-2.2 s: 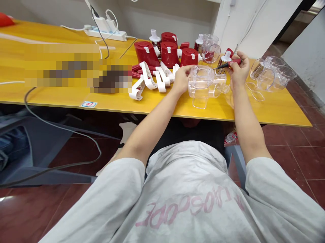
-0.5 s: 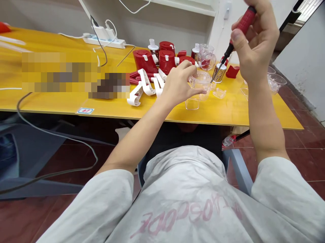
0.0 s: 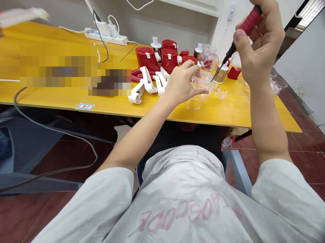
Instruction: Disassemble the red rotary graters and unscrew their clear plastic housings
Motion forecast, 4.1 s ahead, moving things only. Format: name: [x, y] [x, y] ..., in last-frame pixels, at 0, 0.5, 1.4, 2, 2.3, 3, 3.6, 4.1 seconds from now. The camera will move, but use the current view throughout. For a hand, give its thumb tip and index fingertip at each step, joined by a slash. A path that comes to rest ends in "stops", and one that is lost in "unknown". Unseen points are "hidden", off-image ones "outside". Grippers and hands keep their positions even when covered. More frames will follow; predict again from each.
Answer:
red and black screwdriver: [235, 45] [226, 49] [225, 49] [221, 47] stops
left hand: [209, 96]/[200, 79] [209, 96]/[202, 78] [206, 95]/[200, 78] [207, 95]/[204, 71] [206, 95]/[204, 72] [207, 94]/[205, 73] [206, 95]/[203, 79] [207, 94]/[203, 79]
right hand: [239, 35]/outside [226, 41]/[234, 3] [226, 39]/[222, 16] [224, 40]/[213, 20] [217, 38]/[220, 3] [220, 42]/[220, 22] [221, 51]/[218, 17] [218, 48]/[217, 22]

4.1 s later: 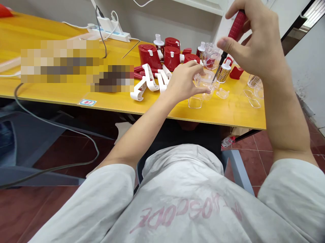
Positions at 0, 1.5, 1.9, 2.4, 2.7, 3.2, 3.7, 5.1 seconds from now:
red and black screwdriver: [228, 46] [227, 45] [229, 45] [227, 45] [226, 43] [229, 45] [240, 37] [247, 43]
left hand: [209, 94]/[205, 78] [208, 94]/[205, 78] [209, 94]/[205, 79] [208, 94]/[205, 78] [208, 93]/[205, 78] [208, 94]/[205, 78] [209, 93]/[205, 78] [217, 83]/[214, 77]
right hand: [223, 47]/[222, 21] [219, 42]/[218, 14] [223, 32]/[221, 15] [222, 39]/[218, 6] [223, 34]/[226, 24] [225, 46]/[223, 19] [247, 31]/outside [254, 36]/[263, 5]

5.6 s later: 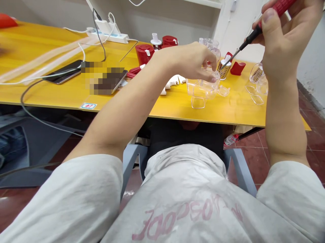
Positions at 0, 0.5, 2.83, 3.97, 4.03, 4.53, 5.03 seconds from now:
red and black screwdriver: [253, 35] [242, 46] [227, 90] [238, 36] [232, 39] [224, 40] [220, 39]
left hand: [213, 83]/[216, 74] [214, 86]/[219, 67] [220, 85]/[215, 74] [213, 92]/[219, 70] [213, 92]/[219, 71] [213, 92]/[218, 74] [213, 92]/[217, 73]
right hand: [267, 18]/outside [244, 38]/[255, 11] [206, 95]/[208, 65] outside outside [220, 9]/outside [219, 24]/outside

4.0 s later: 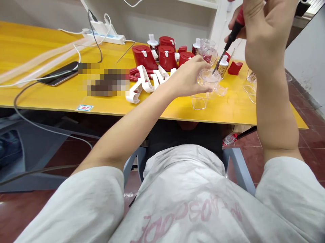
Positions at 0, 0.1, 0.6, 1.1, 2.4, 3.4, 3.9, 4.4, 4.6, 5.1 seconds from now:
red and black screwdriver: [233, 35] [228, 39] [219, 39] [216, 38] [238, 30] [250, 24] [238, 68] [235, 69] [256, 54] [255, 47]
left hand: [211, 92]/[216, 70] [210, 92]/[216, 71] [210, 92]/[215, 74] [210, 92]/[214, 73] [209, 93]/[216, 70] [197, 63]/[193, 65] [190, 83]/[191, 84] [196, 75]/[193, 74] [204, 60]/[201, 49] [214, 85]/[219, 67]
right hand: outside outside [215, 8]/outside [214, 23]/outside outside outside [216, 67]/[223, 61] [220, 81]/[229, 68] [253, 26]/[249, 34] outside/[275, 20]

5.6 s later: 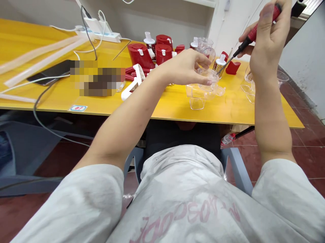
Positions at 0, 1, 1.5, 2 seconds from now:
red and black screwdriver: [247, 42] [246, 39] [267, 45] [226, 85]
right hand: outside/[260, 16] outside/[267, 5] outside/[286, 15] [204, 89]/[209, 70]

